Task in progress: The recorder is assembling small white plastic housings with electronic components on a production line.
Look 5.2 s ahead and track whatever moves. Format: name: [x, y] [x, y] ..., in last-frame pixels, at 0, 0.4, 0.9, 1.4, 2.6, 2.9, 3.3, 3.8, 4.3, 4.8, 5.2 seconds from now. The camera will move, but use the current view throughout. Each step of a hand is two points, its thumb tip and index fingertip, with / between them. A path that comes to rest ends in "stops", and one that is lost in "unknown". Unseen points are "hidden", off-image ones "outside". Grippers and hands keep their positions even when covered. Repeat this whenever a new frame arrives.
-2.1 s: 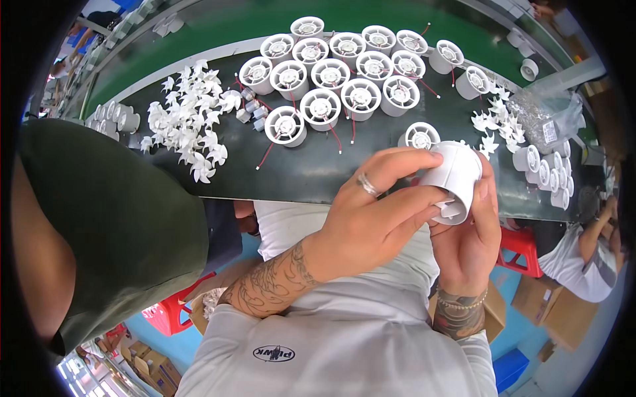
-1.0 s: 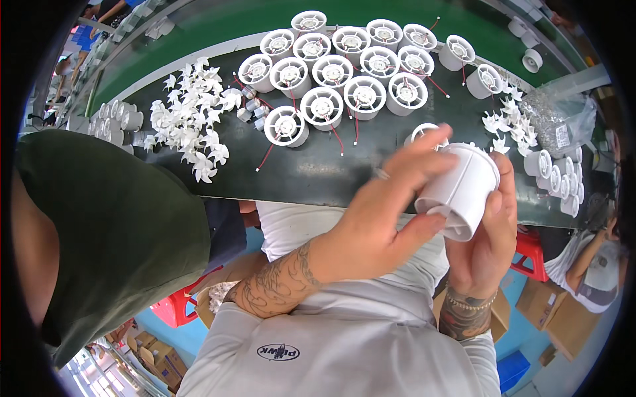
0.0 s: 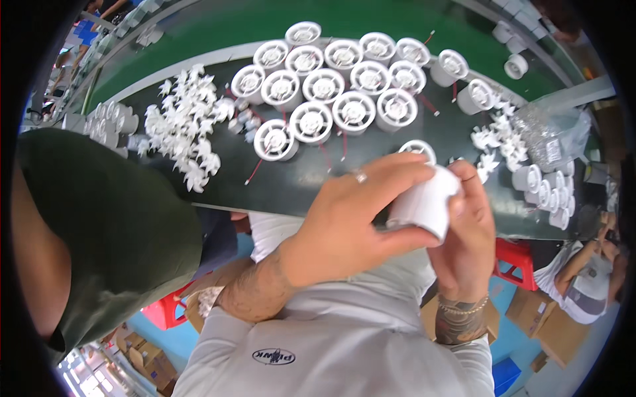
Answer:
white cylindrical fan housing: [425, 203] [484, 172] [524, 190] stops
white cylindrical fan housing: [516, 66] [516, 66] [516, 66] [501, 61] [484, 108] [389, 145] [383, 181] [356, 197] [361, 182] [361, 235] [371, 210]
white plastic fan impeller: hidden hidden hidden [218, 161] [219, 131] [326, 195] [374, 203] [364, 214] [361, 202] [359, 239] [364, 221]
left hand: [409, 225]/[427, 170] [338, 207]/[345, 176] [299, 201]/[306, 195] [227, 163]/[208, 145] [226, 149]/[220, 143] [329, 205]/[317, 179] [349, 210]/[355, 188] [340, 219]/[350, 204] [341, 206]/[330, 203] [351, 241]/[372, 184] [366, 233]/[372, 170]
right hand: [453, 196]/[451, 164] [484, 185]/[506, 158] [531, 194]/[542, 180] [500, 53]/[506, 59] [520, 118]/[502, 92] [443, 120]/[398, 103] [440, 152]/[391, 131] [415, 156]/[367, 141] [417, 151]/[372, 137] [400, 210]/[379, 169] [409, 181]/[377, 170]

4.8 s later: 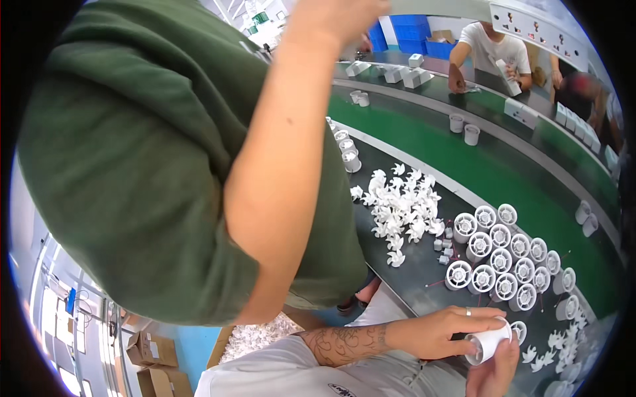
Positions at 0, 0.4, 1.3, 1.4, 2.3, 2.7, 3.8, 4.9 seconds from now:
white cylindrical fan housing: [488, 340] [490, 336] [526, 393] [542, 385] [547, 386] stops
white cylindrical fan housing: [517, 332] [517, 332] [517, 332] [517, 332] [517, 332] [517, 332] [516, 334] [526, 362]
white plastic fan impeller: hidden hidden hidden hidden hidden hidden [394, 242] [500, 373]
left hand: [473, 346]/[505, 320] [475, 349]/[504, 316] outside/[488, 396] outside outside [478, 387]/outside [393, 251]/[396, 241] [491, 363]/[502, 357]
right hand: [504, 342]/[505, 318] [514, 332]/[502, 319] outside/[531, 395] [532, 392]/[543, 391] unknown

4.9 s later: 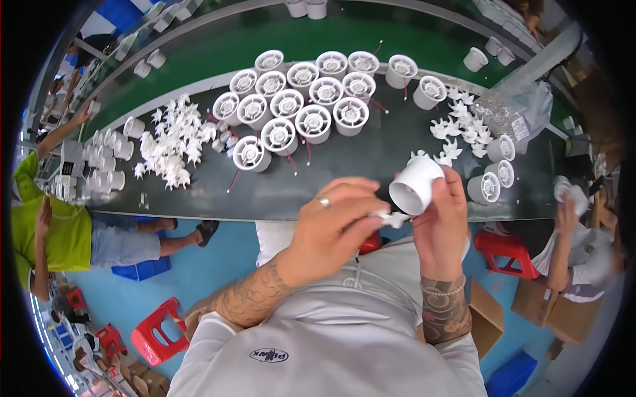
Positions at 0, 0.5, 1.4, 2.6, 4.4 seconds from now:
white cylindrical fan housing: [416, 185] [407, 224] [408, 224] [374, 183] [376, 166]
white plastic fan impeller: [393, 218] [400, 245] [405, 241] [376, 182] hidden
left hand: [370, 215]/[375, 201] [386, 248]/[387, 238] [394, 249]/[409, 196] [370, 191]/[364, 168] [381, 182]/[382, 153]
right hand: [443, 177]/[432, 163] [443, 214]/[430, 191] [448, 207]/[429, 188] [392, 194]/[390, 189] [387, 166]/[390, 167]

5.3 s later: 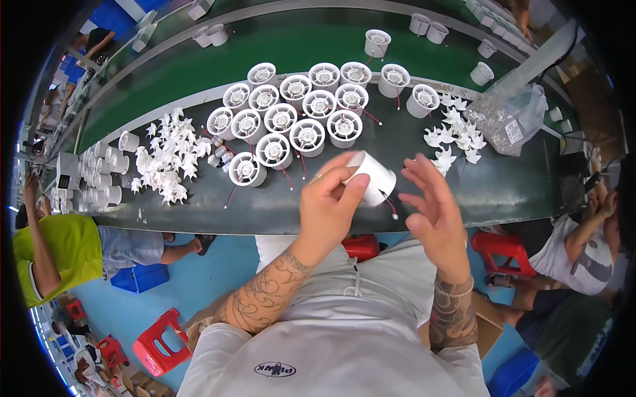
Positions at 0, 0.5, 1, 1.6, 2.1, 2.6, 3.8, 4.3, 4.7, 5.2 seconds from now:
white cylindrical fan housing: [371, 179] [381, 175] [401, 145] [403, 164] hidden hidden hidden hidden hidden hidden
white cylindrical fan housing: [377, 43] [377, 43] [377, 43] [377, 43] [377, 43] [377, 43] [377, 43] [399, 31] [361, 178] [362, 190]
white cylindrical fan housing: [482, 73] [482, 73] [482, 73] [482, 73] [482, 73] [482, 73] [363, 143] stops
white plastic fan impeller: hidden hidden hidden hidden hidden hidden [175, 215] [192, 205] [258, 198] [343, 206]
small motor with red wires: hidden hidden [384, 166] [305, 183] hidden hidden hidden hidden hidden hidden
left hand: [361, 174]/[362, 167] [337, 157]/[359, 150] [369, 172]/[382, 169] [318, 178]/[318, 180] [211, 179]/[202, 168] [202, 193]/[195, 183] [177, 215]/[167, 212] [180, 211]/[181, 201] [253, 202]/[255, 189] [338, 210]/[340, 198]
right hand: [403, 210]/[417, 157] [371, 191]/[387, 150] [398, 158]/[415, 126] [412, 164]/[399, 133] unknown

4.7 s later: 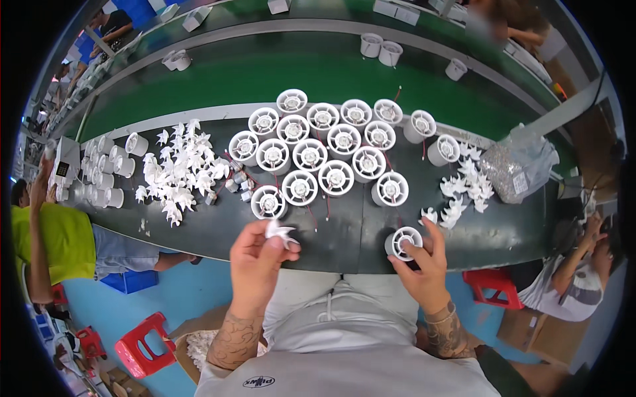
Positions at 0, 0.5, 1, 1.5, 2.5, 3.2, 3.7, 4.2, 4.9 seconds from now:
white cylindrical fan housing: [404, 243] [392, 236] [405, 238] [407, 258] [406, 270] [406, 269] [420, 268] [374, 242] [371, 217]
white plastic fan impeller: [280, 234] [361, 248] [377, 258] [401, 271] hidden [400, 282] [415, 280] [376, 242] hidden
left hand: [276, 238]/[277, 224] [357, 252]/[359, 239] [370, 261]/[372, 251] [388, 274]/[394, 266] [388, 283]/[405, 247] [388, 283]/[401, 246] [409, 281]/[413, 248] [376, 242]/[366, 230] [369, 241]/[370, 224]
right hand: [394, 259]/[405, 242] [383, 254]/[394, 238] [420, 236]/[419, 217] [433, 251]/[421, 230] [427, 268]/[421, 243] [432, 258]/[414, 238] [438, 255]/[421, 243] [406, 246]/[408, 232] [372, 230]/[373, 221]

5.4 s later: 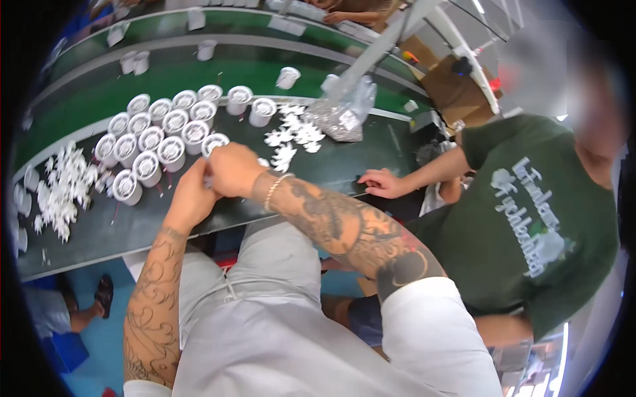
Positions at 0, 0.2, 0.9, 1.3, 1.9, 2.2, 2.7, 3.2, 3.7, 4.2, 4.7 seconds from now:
white cylindrical fan housing: [209, 179] [222, 169] [215, 161] [152, 170] [91, 215] [229, 4] hidden hidden hidden hidden hidden
white cylindrical fan housing: [287, 77] [287, 77] [287, 77] [287, 77] [287, 77] [287, 77] [287, 77] [239, 69] [286, 73] [259, 105] [268, 112]
white plastic fan impeller: hidden hidden hidden hidden hidden hidden hidden hidden [74, 216] [68, 228] [72, 227]
left hand: [221, 187]/[215, 165] [227, 185]/[216, 158] [196, 156]/[213, 151] [131, 168]/[138, 161] [90, 218]/[74, 216] [105, 221]/[92, 206] [85, 211]/[76, 194] [81, 211]/[78, 207] [75, 220]/[69, 217] [68, 225]/[61, 222] [70, 224]/[63, 219]
right hand: [218, 187]/[217, 175] [237, 178]/[237, 167] [223, 173]/[227, 133] [209, 179]/[204, 176] [105, 223]/[84, 182] [209, 22]/outside outside [242, 76]/[244, 57] [285, 85]/[283, 70] [281, 105]/[269, 90] [284, 101]/[284, 87]

